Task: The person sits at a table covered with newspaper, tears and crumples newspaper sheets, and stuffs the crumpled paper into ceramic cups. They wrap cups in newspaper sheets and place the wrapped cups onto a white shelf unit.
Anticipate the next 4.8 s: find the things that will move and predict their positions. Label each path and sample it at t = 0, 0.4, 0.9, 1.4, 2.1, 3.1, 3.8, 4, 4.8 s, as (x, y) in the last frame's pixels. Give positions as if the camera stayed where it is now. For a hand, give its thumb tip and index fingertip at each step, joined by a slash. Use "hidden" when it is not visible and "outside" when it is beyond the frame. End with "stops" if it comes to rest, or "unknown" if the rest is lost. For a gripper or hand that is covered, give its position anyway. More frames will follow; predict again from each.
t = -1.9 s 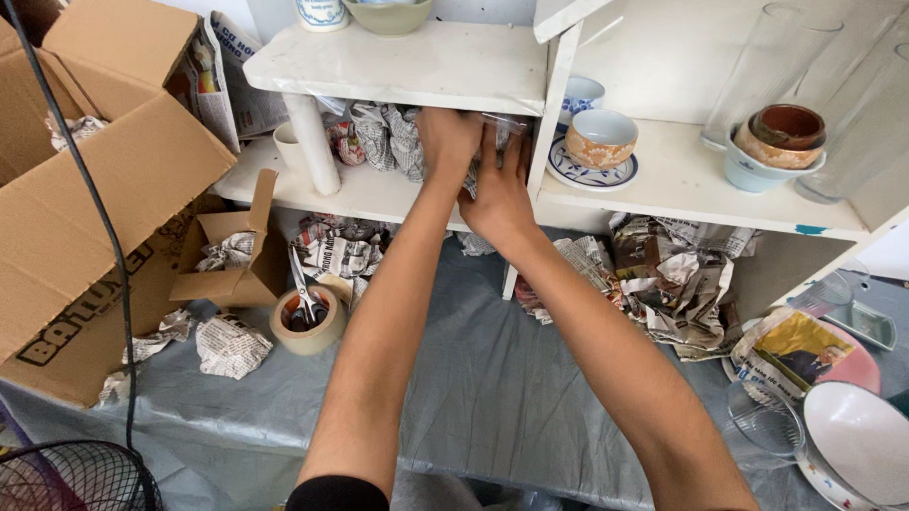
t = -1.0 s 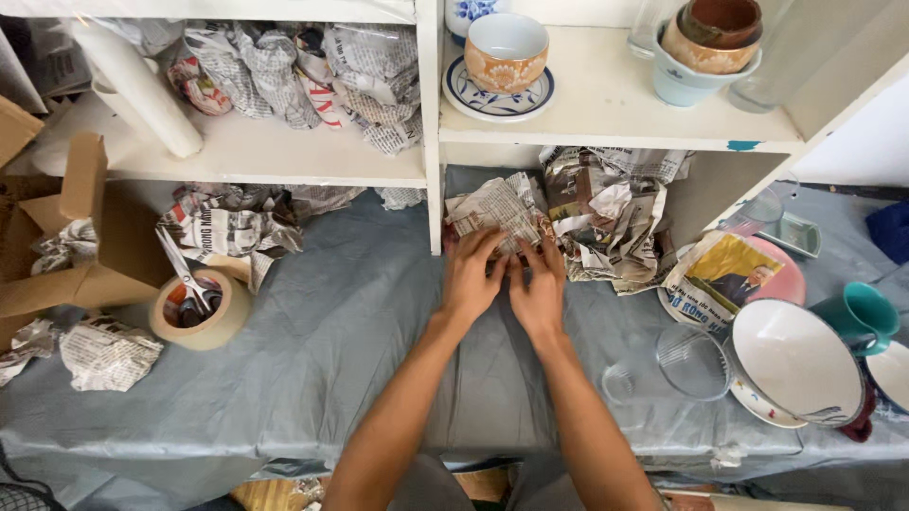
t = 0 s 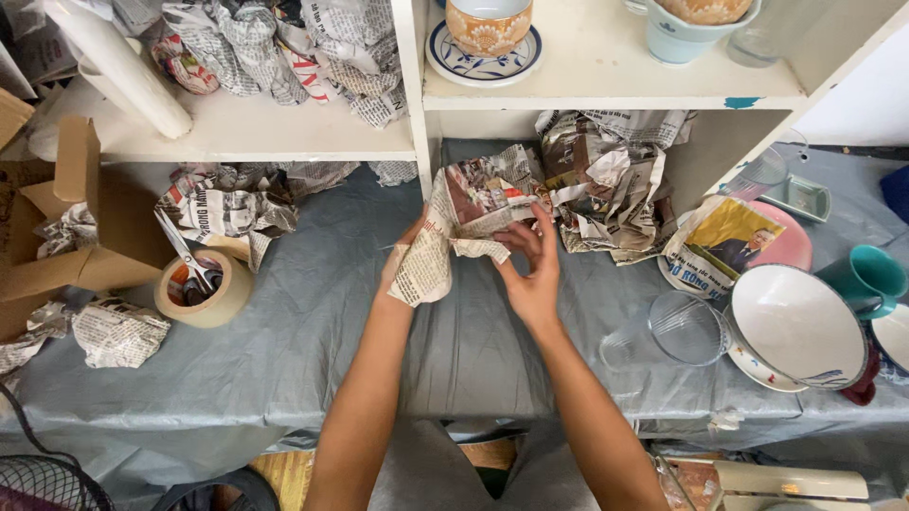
newspaper sheet with red stripe and portrait: (462, 227) (442, 285) (455, 340) (471, 338) (478, 336) (477, 348) stops
left hand: (425, 213)/(441, 204) (399, 291)/(415, 277) (420, 374)/(404, 359) (400, 382)/(383, 371) (435, 353)/(438, 335) (498, 397)/(488, 352) (496, 407)/(476, 350) (488, 403)/(468, 348) (471, 401)/(436, 349)
right hand: (495, 254)/(535, 208) (473, 279)/(498, 217) (418, 353)/(430, 269) (417, 386)/(411, 352) (441, 400)/(436, 362) (584, 440)/(599, 391) (520, 400)/(525, 372) (507, 347)/(511, 324) (519, 234)/(527, 220)

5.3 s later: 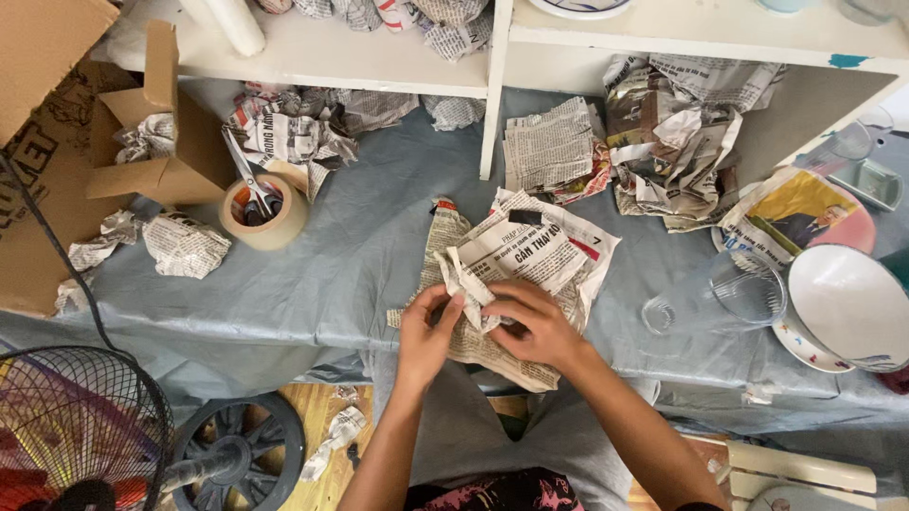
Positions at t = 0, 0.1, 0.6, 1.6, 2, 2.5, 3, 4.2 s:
newspaper sheet with red stripe and portrait: (523, 301) (523, 301) (523, 301) (523, 301) (523, 301) (538, 279) stops
torn newspaper sheet with black text: (508, 255) (508, 257) (431, 264) (433, 262) (461, 255) (439, 245) (469, 262) (447, 267)
left hand: (459, 299)/(460, 289) (456, 301)/(455, 297) (402, 321)/(384, 310) (447, 333)/(460, 297) (456, 326)/(475, 297) (389, 288)/(400, 287) (424, 283)/(424, 286) (373, 296)/(403, 282)
right hand: (489, 327)/(488, 306) (488, 339)/(490, 305) (484, 317)/(483, 303) (491, 310)/(487, 284) (495, 318)/(488, 295) (531, 295)/(511, 267) (465, 365)/(467, 315) (484, 333)/(458, 301)

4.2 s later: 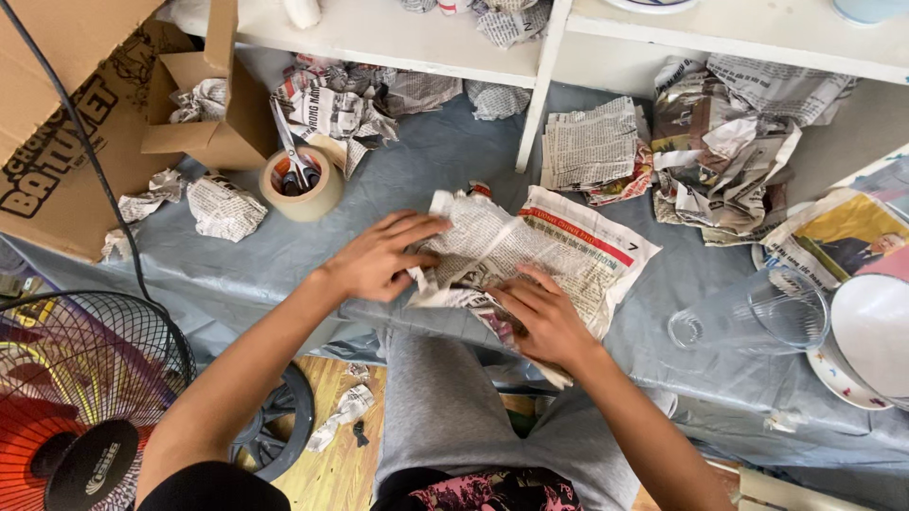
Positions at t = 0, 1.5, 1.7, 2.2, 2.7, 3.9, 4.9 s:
small slim clear glass: hidden hidden outside outside outside outside (569, 296)
left hand: (402, 275)/(433, 264) (541, 305)/(543, 257) (542, 315)/(552, 257) (544, 326)/(568, 262) (579, 329)/(573, 264) (653, 330)/(642, 259) (599, 348)/(554, 245)
right hand: (507, 323)/(485, 288) (562, 373)/(568, 353) (754, 372)/(788, 375) (821, 367)/outside outside outside (590, 292)/(584, 264)

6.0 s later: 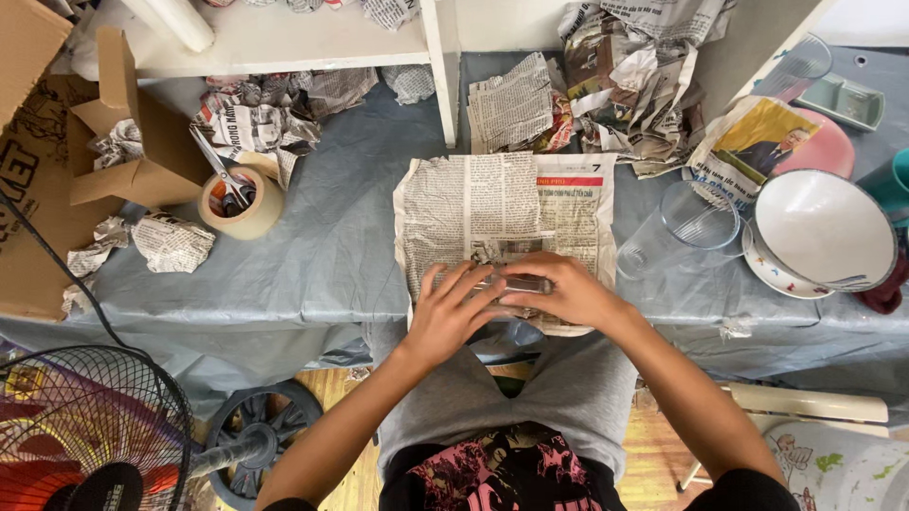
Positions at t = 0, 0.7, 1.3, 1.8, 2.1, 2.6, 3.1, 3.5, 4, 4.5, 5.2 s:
newspaper sheet with red stripe and portrait: (561, 234) (560, 225) (551, 214) (551, 205) (550, 211) (547, 219) (545, 229) (516, 277) (487, 320) (463, 340) (456, 345)
torn newspaper sheet with black text: (466, 227) (467, 211) (460, 216) (462, 198) (459, 199) (457, 203) (457, 210) (446, 265) (417, 307) (417, 307) (405, 302)
left hand: (495, 315)/(500, 282) (505, 251)/(497, 249) (481, 298)/(492, 258) (512, 286)/(503, 218) (515, 273)/(505, 222) (525, 235)/(502, 229) (528, 218)/(514, 215) (482, 349)/(501, 343) (473, 355)/(472, 339) (482, 364)/(464, 326) (465, 366)/(444, 324)
right hand: (511, 299)/(503, 269) (493, 297)/(501, 256) (496, 275)/(501, 234) (499, 254)/(515, 215) (503, 250)/(525, 225) (529, 264)/(534, 232) (502, 267)/(537, 243) (489, 328)/(518, 295) (484, 388)/(496, 358) (475, 399)/(496, 363) (498, 431)/(534, 368)

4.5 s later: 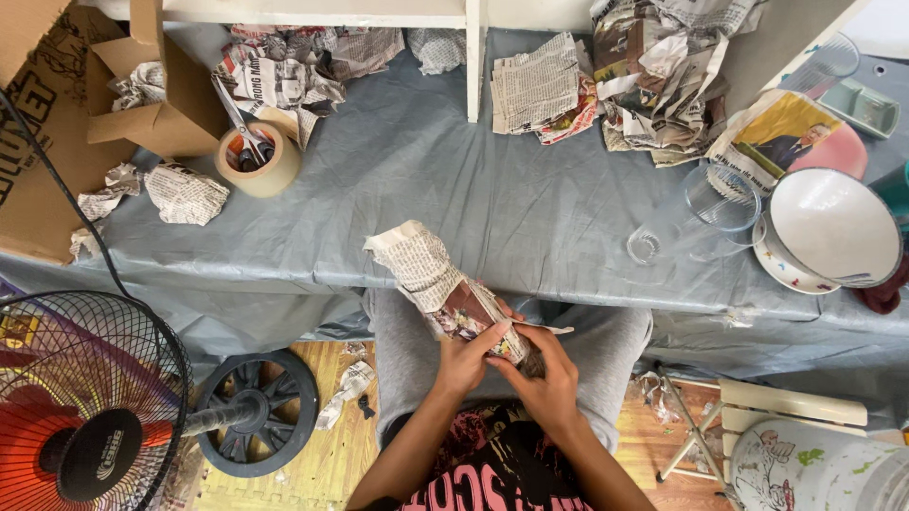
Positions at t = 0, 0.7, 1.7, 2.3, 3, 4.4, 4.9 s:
newspaper sheet with red stripe and portrait: (472, 312) (463, 322) (518, 369) (553, 368) (533, 365) (501, 359) (480, 340)
torn newspaper sheet with black text: (429, 277) (416, 276) (489, 318) (533, 337) (540, 354) (501, 356) (480, 337)
left hand: (502, 326)/(486, 288) (486, 325)/(465, 286) (526, 389)/(530, 371) (568, 411)/(533, 347) (549, 395)/(518, 331) (520, 380)/(495, 318) (504, 355)/(483, 302)
right hand: (493, 359)/(517, 325) (513, 392)/(553, 333) (543, 394)/(545, 401) (573, 392)/(587, 362) (543, 379)/(534, 362) (474, 416)/(492, 354) (461, 376)/(469, 338)

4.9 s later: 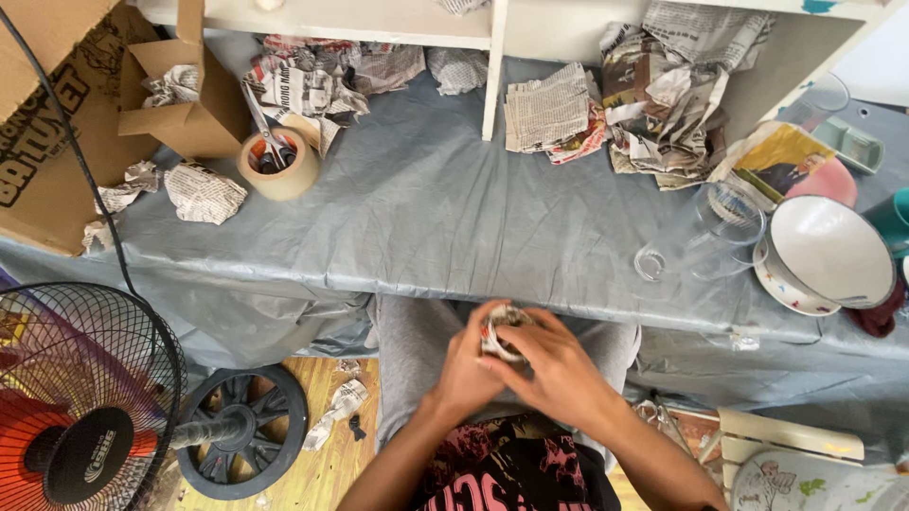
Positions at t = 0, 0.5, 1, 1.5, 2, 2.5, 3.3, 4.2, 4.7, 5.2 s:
newspaper sheet with red stripe and portrait: (503, 335) (412, 160) outside outside outside outside outside outside outside outside
torn newspaper sheet with black text: (503, 332) (410, 151) outside outside outside outside outside outside outside outside
left hand: (524, 353)/(504, 300) (434, 147)/(407, 116) outside outside outside outside outside (340, 6)/outside outside outside
right hand: (486, 367)/(496, 330) (422, 234)/(443, 164) (340, 51)/(351, 13) (318, 5)/outside (325, 21)/outside (353, 86)/(344, 54) (380, 167)/(374, 154) (427, 192)/(420, 180) stops

